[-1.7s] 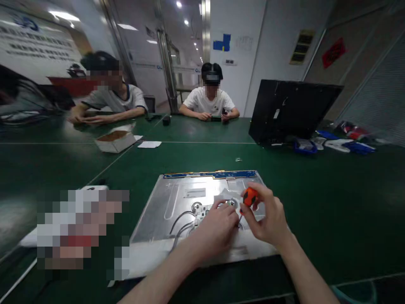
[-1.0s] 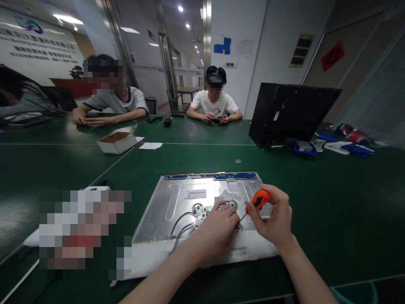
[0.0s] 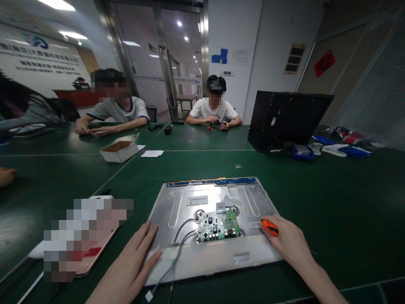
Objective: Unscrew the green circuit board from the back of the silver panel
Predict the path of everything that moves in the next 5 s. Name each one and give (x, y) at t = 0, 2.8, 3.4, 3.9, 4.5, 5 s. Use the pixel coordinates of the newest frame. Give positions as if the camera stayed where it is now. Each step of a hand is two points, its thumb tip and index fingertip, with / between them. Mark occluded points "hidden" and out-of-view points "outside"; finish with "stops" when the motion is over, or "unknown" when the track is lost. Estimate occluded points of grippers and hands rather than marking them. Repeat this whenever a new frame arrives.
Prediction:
orange and black screwdriver: (269, 227) (307, 187) (304, 188) (322, 198) (304, 192) (293, 202)
silver display panel: (212, 225) (305, 193) (307, 192) (307, 191) (314, 191) (320, 189)
left hand: (154, 254)/(157, 226) (291, 234)/(273, 198) (290, 235)/(279, 202) (292, 233)/(273, 197) (293, 231)/(278, 199) (276, 223)/(272, 217)
right hand: (264, 227)/(259, 223) (298, 187)/(305, 191) (299, 189)/(296, 188) (312, 199)/(311, 198) (297, 193)/(296, 192) (289, 205)/(289, 201)

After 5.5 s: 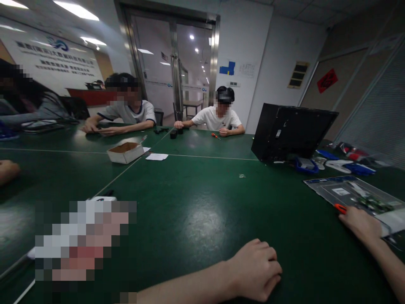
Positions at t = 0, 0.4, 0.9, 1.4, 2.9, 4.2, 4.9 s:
orange and black screwdriver: (322, 213) (340, 210) (273, 245) (199, 285) (251, 216) (252, 218) (256, 219)
silver display panel: (351, 203) (370, 201) (316, 223) (257, 235) (216, 237) stops
left hand: (279, 283)/(276, 274) (277, 285)/(276, 274) (260, 232)/(260, 217) (217, 217)/(214, 203) (174, 215)/(175, 204) (195, 233)/(202, 214) (196, 234)/(202, 224)

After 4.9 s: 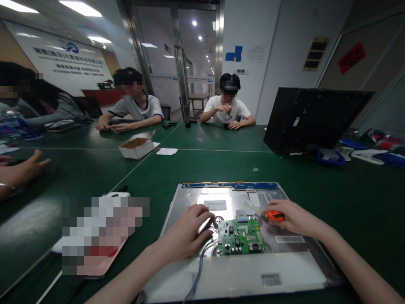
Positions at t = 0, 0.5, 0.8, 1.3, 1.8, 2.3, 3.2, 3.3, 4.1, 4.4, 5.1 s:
orange and black screwdriver: (276, 216) (274, 214) (274, 214) (273, 213) (272, 212) (221, 203) (253, 245) (253, 235) (256, 233) (251, 248) (258, 241)
left hand: (211, 231)/(217, 221) (203, 225)/(213, 226) (202, 220)/(207, 226) (206, 236)/(211, 241) (208, 240)/(214, 245) (203, 209)/(206, 212) (204, 215)/(210, 207) (204, 215)/(210, 207) (204, 214)/(211, 209) (205, 214)/(211, 209) (222, 249)/(227, 225)
right hand: (269, 220)/(263, 220) (268, 217)/(266, 220) (268, 216)/(267, 219) (268, 216)/(265, 219) (265, 214)/(264, 218) (218, 208)/(219, 206) (254, 241)/(241, 234) (254, 232)/(242, 227) (257, 238)/(253, 237) (253, 256)/(248, 253) (253, 240)/(249, 239)

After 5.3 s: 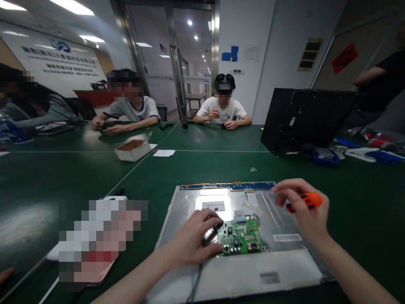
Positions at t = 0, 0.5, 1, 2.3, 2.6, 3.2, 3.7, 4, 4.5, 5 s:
orange and black screwdriver: (304, 202) (268, 205) (267, 213) (266, 213) (267, 212) (267, 212) (266, 212) (266, 211) (265, 212) (250, 195)
left hand: (220, 249)/(226, 225) (213, 215)/(216, 209) (205, 211)/(210, 214) (210, 219)/(218, 221) (211, 218)/(217, 219) (209, 220)/(216, 222) (218, 225)/(222, 227) (219, 226)/(223, 228) (217, 223)/(221, 224) (217, 223)/(221, 223)
right hand: (282, 193)/(273, 192) (269, 185)/(257, 208) (267, 190)/(253, 211) (267, 190)/(255, 212) unknown

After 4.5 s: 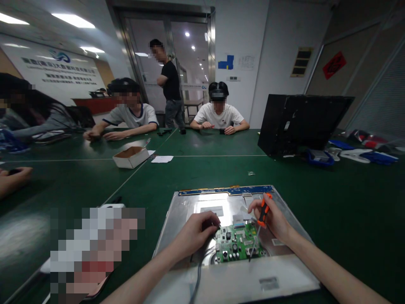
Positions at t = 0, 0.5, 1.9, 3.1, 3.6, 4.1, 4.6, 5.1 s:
orange and black screwdriver: (263, 215) (247, 199) (233, 187) (225, 200) (222, 202) stops
right hand: (263, 193)/(250, 213) (243, 188)/(241, 201) (230, 198)/(229, 186) (224, 215)/(219, 202) (224, 213)/(218, 202) (221, 209)/(213, 198) (222, 208)/(214, 201) (219, 208)/(216, 201)

